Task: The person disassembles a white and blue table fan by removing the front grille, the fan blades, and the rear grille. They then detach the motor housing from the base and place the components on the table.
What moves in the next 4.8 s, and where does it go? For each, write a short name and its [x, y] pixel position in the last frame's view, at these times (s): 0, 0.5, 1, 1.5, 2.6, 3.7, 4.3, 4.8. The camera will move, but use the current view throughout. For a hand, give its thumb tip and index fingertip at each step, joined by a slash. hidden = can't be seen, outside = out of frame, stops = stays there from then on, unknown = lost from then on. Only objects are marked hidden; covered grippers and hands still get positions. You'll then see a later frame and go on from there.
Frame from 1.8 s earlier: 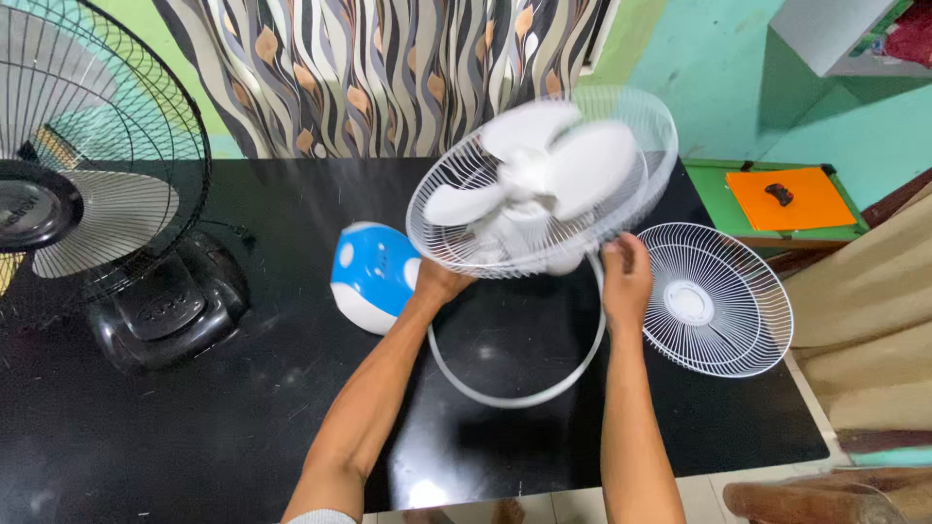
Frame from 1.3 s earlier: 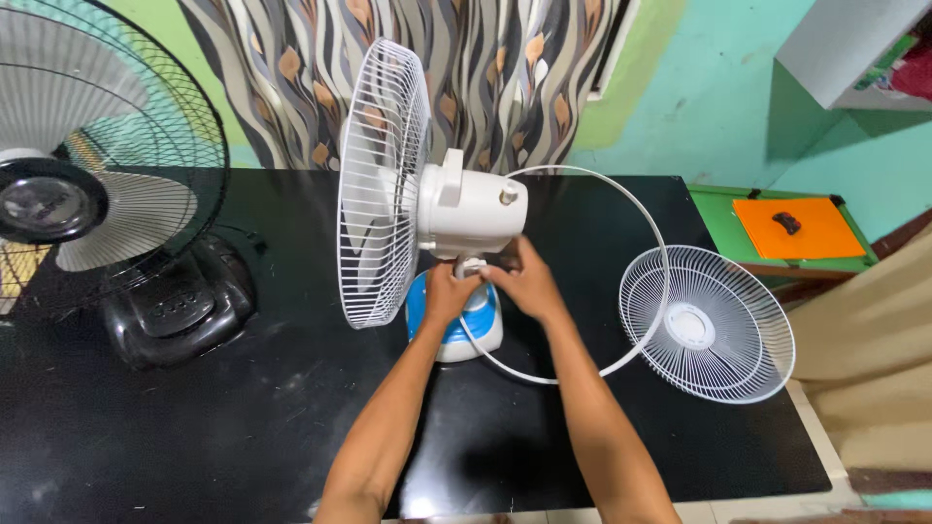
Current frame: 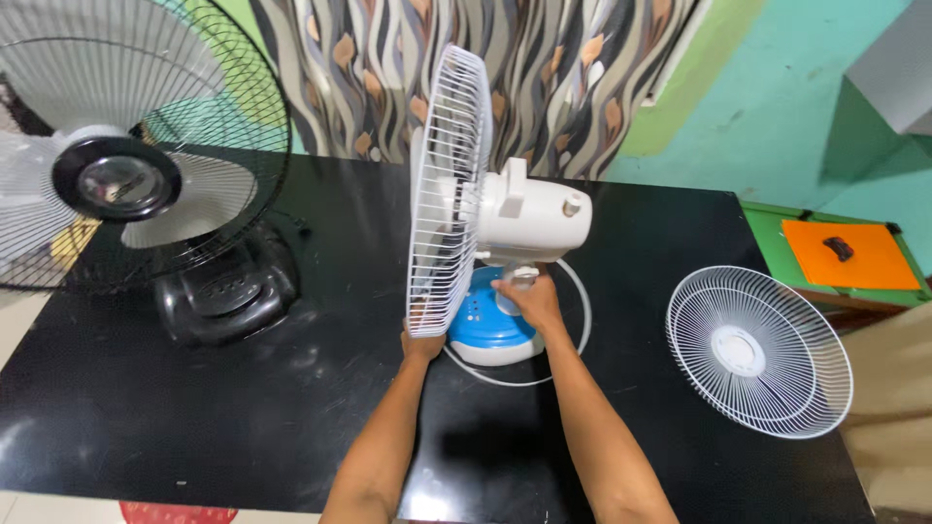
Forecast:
white and blue table fan: [499, 236] [511, 210] [458, 217] [425, 241] [417, 255] stops
white grille clamp ring: [514, 317] [530, 319] [602, 328] [598, 333] [671, 282] [678, 240] [684, 268] [684, 268]
white front grille: [754, 351] [754, 351] [754, 351] [754, 351] [754, 351] [772, 377] [785, 385] [785, 385]
white three-blade propeller: [437, 201] [456, 166] [379, 180] [330, 209] hidden hidden hidden [314, 207]
left hand: [442, 319]/[437, 302] [461, 340]/[452, 323] [538, 384]/[530, 353] [539, 378]/[534, 362] [622, 333]/[615, 328] [652, 308]/[637, 285] [650, 322]/[646, 293] [512, 304]/[503, 297]
right hand: [497, 288]/[515, 266] [504, 259]/[517, 246] [463, 269]/[476, 261] [443, 284]/[463, 269] [667, 331]/[703, 316] [696, 386]/[696, 377] [682, 372]/[712, 357] [552, 292]/[561, 263]

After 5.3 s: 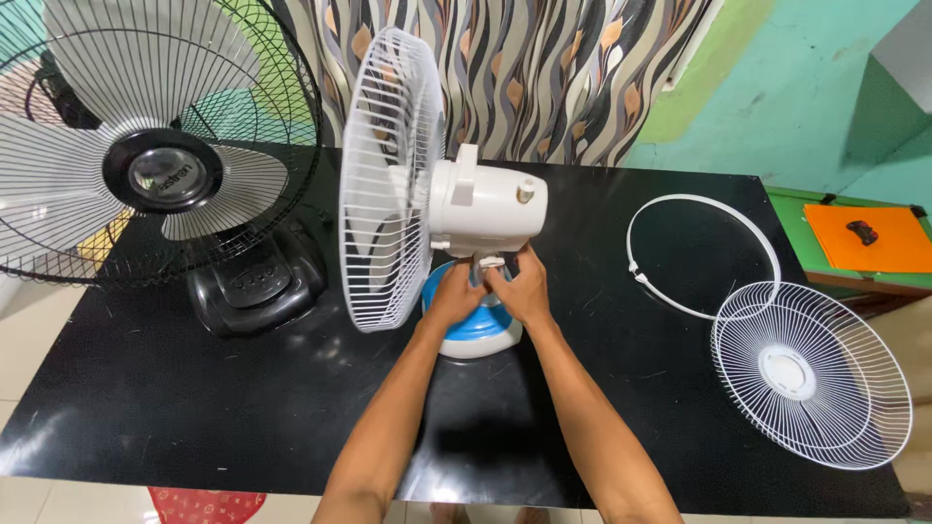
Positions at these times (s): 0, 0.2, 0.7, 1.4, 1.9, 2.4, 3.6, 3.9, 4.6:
white and blue table fan: [459, 226] [474, 219] [485, 230] [494, 234] [485, 231] [493, 233] [501, 233] [504, 232] [528, 228]
white three-blade propeller: [382, 192] [399, 194] [445, 246] [428, 214] [426, 213] [425, 217] [428, 216] [439, 221] [488, 232]
small white blade cap nut: hidden [378, 196] [426, 258] [412, 217] [408, 215] [407, 216] [410, 216] [420, 222] [467, 239]
left hand: [494, 280]/[480, 250] [498, 269]/[486, 246] [490, 280]/[480, 265] [424, 230]/[416, 198] [413, 219]/[412, 204] [413, 219]/[412, 204] [418, 224]/[411, 206] [421, 220]/[421, 218] [477, 254]/[463, 223]
right hand: [489, 266]/[501, 236] [492, 260]/[504, 233] [496, 269]/[507, 237] [526, 272]/[549, 220] [482, 218]/[483, 181] [571, 196]/[572, 171] [504, 258]/[513, 231] [515, 248]/[514, 228] [679, 224]/[686, 216]

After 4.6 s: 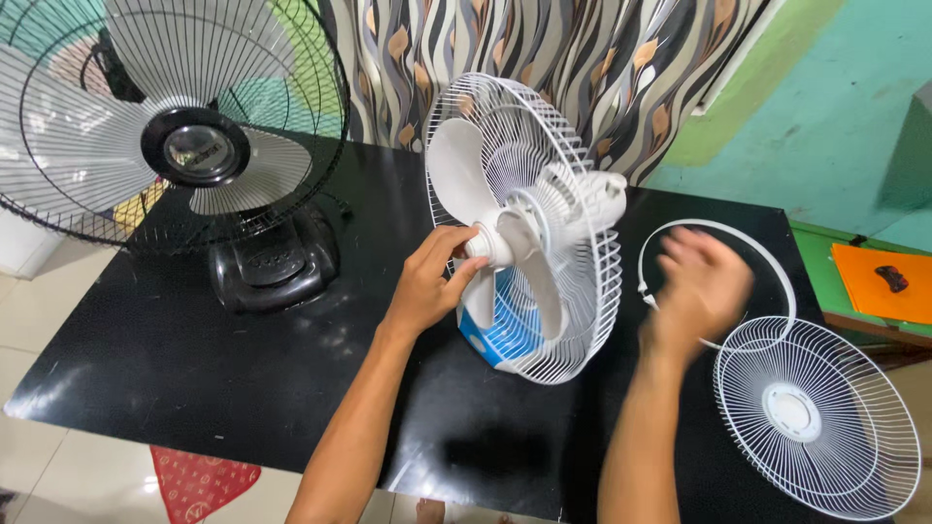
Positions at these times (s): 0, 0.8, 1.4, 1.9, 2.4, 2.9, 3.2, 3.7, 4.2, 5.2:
white three-blade propeller: [499, 240] [483, 234] [493, 223] [487, 225] stops
small white blade cap nut: [478, 245] [464, 237] [471, 227] [464, 225] [465, 227] [462, 230] stops
left hand: [486, 260]/[476, 229] [467, 248]/[464, 221] [472, 241]/[471, 215] [470, 230]/[467, 216] [463, 223]/[458, 228] [452, 237]/[452, 238] [457, 245]/[457, 221] [455, 236]/[453, 227] [452, 233]/[439, 212] [456, 232]/[456, 216]
right hand: [690, 252]/[698, 245] [493, 276]/[501, 259] [495, 237]/[483, 213] [487, 237]/[477, 217] [481, 239]/[481, 224] [482, 241]/[478, 221] [481, 242]/[483, 224] stops

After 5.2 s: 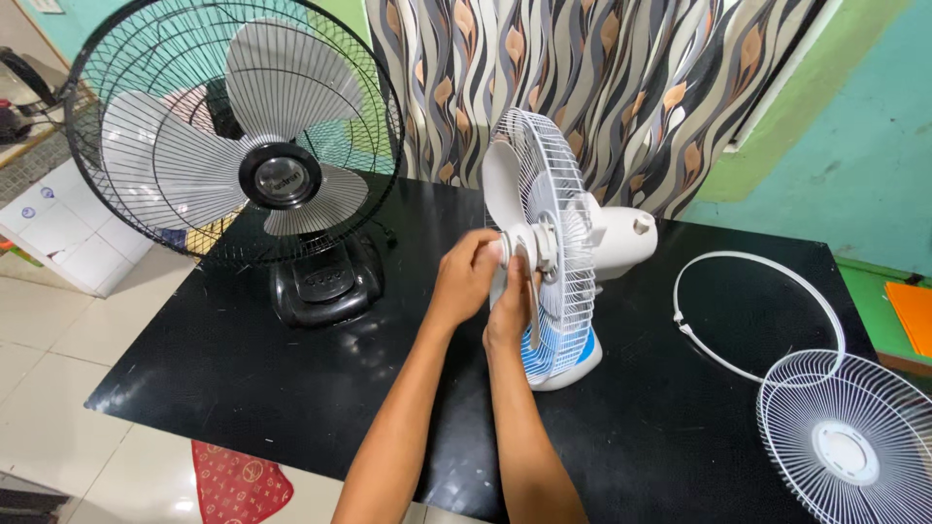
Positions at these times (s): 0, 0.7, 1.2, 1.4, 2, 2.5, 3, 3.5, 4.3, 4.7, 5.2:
white and blue table fan: [582, 259] [582, 259] [582, 259] [582, 259] [582, 259] [581, 254] [589, 238] [571, 257] [565, 263] stops
small white blade cap nut: [501, 250] [496, 252] [496, 257] [494, 254] [492, 264] [373, 324] [419, 363] [466, 403] [509, 380] [625, 377] [700, 384]
left hand: [493, 246]/[493, 232] [485, 271]/[484, 235] [494, 270]/[492, 241] [487, 260]/[485, 256] [495, 263]/[497, 251] [401, 344]/[371, 326] [519, 480]/[520, 446] [480, 407]/[482, 395] [499, 372]/[511, 367] [612, 382]/[623, 364] [694, 383]/[695, 378]
right hand: [517, 260]/[519, 245] [521, 263]/[520, 247] [518, 265]/[515, 251] [518, 265]/[519, 250] [516, 266]/[514, 252] [523, 263]/[525, 247] [528, 262]/[528, 248] [510, 276]/[514, 263] [516, 386]/[516, 377] [634, 381]/[633, 375] [724, 390]/[711, 381]

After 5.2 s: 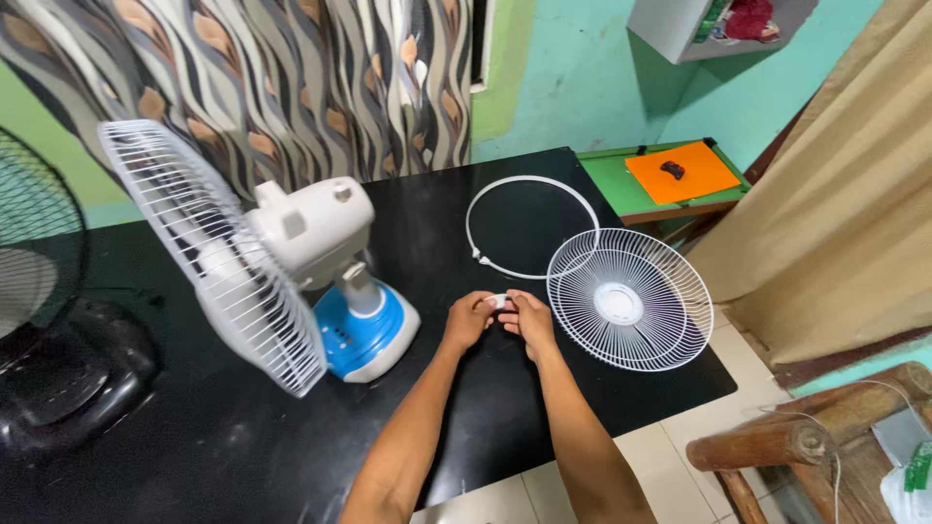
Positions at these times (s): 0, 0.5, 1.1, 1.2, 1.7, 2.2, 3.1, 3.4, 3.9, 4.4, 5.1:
white and blue table fan: [291, 262] [291, 262] [291, 262] [291, 262] [291, 262] [291, 262] [291, 262] [333, 241] [352, 218] [300, 232] [315, 225]
white three-blade propeller: [226, 277] [226, 277] [226, 277] [226, 277] [226, 277] [226, 277] [226, 277] [235, 265] [251, 223] [245, 223] [218, 230]
small white blade cap nut: [498, 301] [518, 300] [607, 309] [607, 313] stops
left hand: [492, 303]/[494, 298] [507, 301]/[516, 309] [491, 326]/[492, 327] [495, 324]/[495, 325] [594, 331]/[593, 306] [590, 322]/[586, 293] [172, 341]/[154, 326] [249, 290]/[210, 263] [251, 226]/[232, 192] [268, 269]/[236, 195] [256, 255]/[215, 204]
right hand: [517, 297]/[508, 294] [515, 309]/[521, 300] [602, 315]/[618, 306] [600, 315]/[616, 307] [610, 331]/[626, 311] [601, 312]/[617, 290] [352, 285]/[387, 239] [348, 276]/[371, 242] [366, 250]/[377, 246] [326, 216]/[311, 169] [282, 186]/[278, 172]

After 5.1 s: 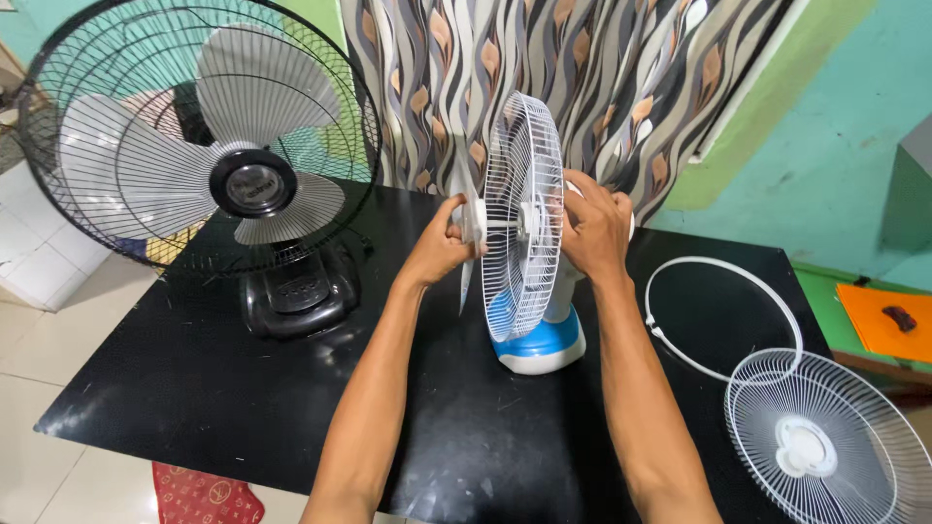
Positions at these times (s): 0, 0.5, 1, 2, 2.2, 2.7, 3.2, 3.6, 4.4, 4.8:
white three-blade propeller: [470, 220] [431, 263] [467, 243] [771, 354] [784, 382] [835, 435] [817, 433] [817, 451] [826, 453] [826, 453]
left hand: [486, 250]/[469, 198] [456, 284]/[434, 232] [479, 265]/[463, 193] [659, 343]/[641, 311] [676, 376]/[681, 381] [745, 432]/[752, 434] [708, 438]/[706, 443] [692, 422]/[695, 423] [556, 336]/[552, 325] [452, 312]/[450, 304]
right hand: [551, 204]/[551, 191] [570, 239]/[581, 209] [542, 331]/[550, 244] [795, 378]/[777, 359] [808, 403]/[799, 392] [793, 450]/[799, 448] [800, 454]/[812, 450] [788, 454]/[814, 462] [607, 309]/[638, 286] [544, 281]/[592, 250]

